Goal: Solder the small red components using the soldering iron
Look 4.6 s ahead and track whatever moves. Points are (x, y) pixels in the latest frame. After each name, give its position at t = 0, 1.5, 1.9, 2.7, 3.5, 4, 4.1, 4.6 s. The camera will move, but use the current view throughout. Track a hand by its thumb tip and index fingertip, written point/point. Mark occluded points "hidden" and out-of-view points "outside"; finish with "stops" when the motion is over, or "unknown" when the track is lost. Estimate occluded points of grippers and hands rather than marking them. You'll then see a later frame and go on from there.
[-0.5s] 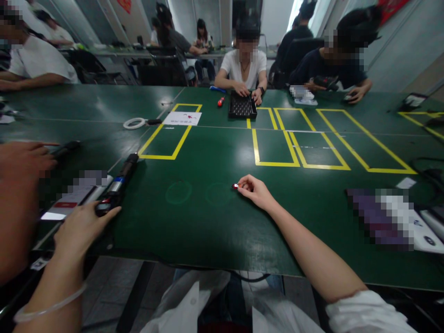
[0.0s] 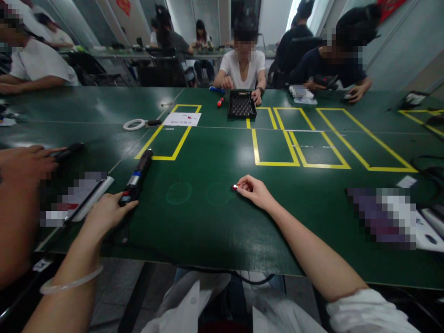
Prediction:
black and blue corded soldering tool: hidden (240, 170) (239, 170) (197, 168) (130, 180) stops
small red component with metal end: (237, 187) (234, 186) (234, 185) (191, 183) (125, 196) (133, 184) (162, 179) (233, 185)

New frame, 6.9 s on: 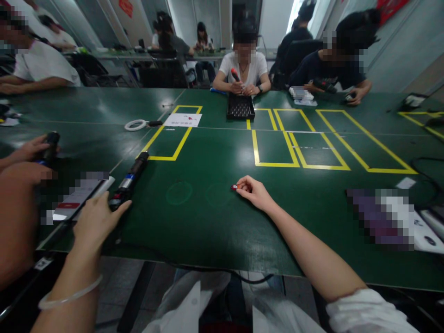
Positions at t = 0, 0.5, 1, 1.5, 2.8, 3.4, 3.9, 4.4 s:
black and blue corded soldering tool: (128, 179) (139, 176) (199, 167) (238, 170) (238, 168) (197, 169) (137, 178) (133, 179)
small red component with metal end: (236, 187) (236, 187) (235, 187) (238, 184) (232, 183) (189, 183) (131, 196) (130, 198)
left hand: (128, 199)/(111, 195) (138, 199)/(128, 195) (196, 188)/(188, 180) (230, 191)/(225, 182) (233, 186)/(224, 173) (192, 186)/(183, 179) (136, 197)/(123, 200) (135, 198)/(124, 197)

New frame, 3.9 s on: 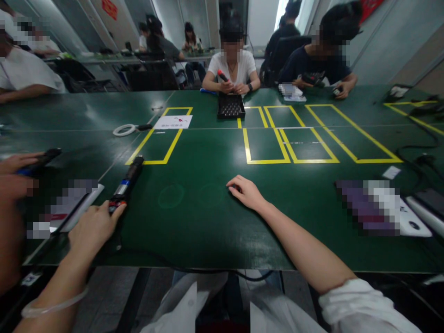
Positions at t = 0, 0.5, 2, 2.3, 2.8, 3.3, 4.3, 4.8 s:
small red component with metal end: (121, 203) (120, 205) (229, 187) stops
left hand: (125, 203)/(113, 208) (124, 204)/(113, 204) (229, 188)/(228, 182) (228, 189)/(225, 184) (227, 188)/(226, 186) (228, 190)/(229, 184) (202, 181)/(201, 169) unknown

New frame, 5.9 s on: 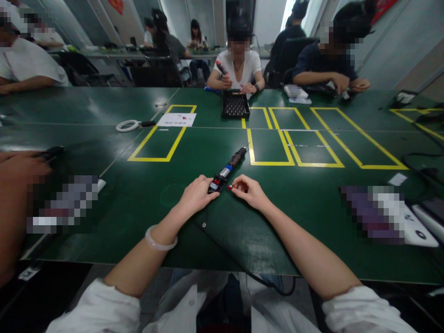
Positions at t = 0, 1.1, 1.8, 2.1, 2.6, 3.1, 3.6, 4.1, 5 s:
black and blue corded soldering tool: (224, 173) (235, 173) (223, 170) (191, 170) (134, 177) (116, 183) stops
small red component with metal end: (231, 188) (229, 187) (216, 183) (185, 184) (129, 195) (114, 199) (110, 193) (224, 182) (228, 188)
left hand: (218, 193)/(215, 184) (229, 191)/(223, 179) (217, 187)/(210, 177) (187, 186)/(179, 179) (133, 196)/(119, 199) (118, 202)/(102, 199) (120, 195)/(112, 195) (225, 185)/(228, 182) (228, 192)/(227, 189)

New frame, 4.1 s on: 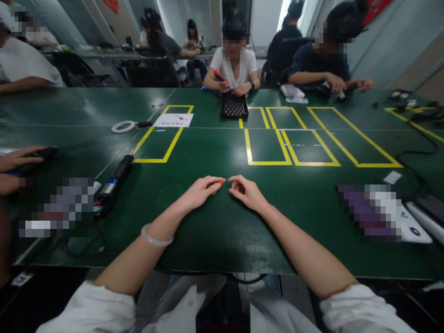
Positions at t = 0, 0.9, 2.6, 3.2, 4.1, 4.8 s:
black and blue corded soldering tool: (113, 183) (113, 183) (113, 183) (154, 179) (205, 174) (230, 174)
small red component with metal end: (221, 182) (226, 189) stops
left hand: (222, 186)/(225, 182) (226, 192)/(224, 190) (158, 185)/(152, 174) unknown

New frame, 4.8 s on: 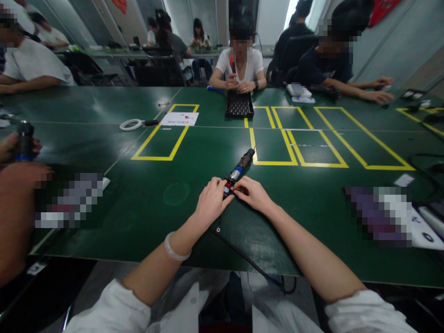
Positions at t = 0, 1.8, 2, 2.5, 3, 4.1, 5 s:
black and blue corded soldering tool: (237, 173) (137, 177) (122, 180) (117, 181) stops
small red component with metal end: (234, 190) (132, 193) (116, 198) (106, 193) (225, 179) (235, 185) (236, 185)
left hand: (231, 195)/(227, 185) (132, 196)/(117, 193) (121, 198)/(102, 197) (117, 193)/(105, 196) (226, 180)/(229, 175) (234, 188)/(234, 186) (234, 188)/(235, 185)

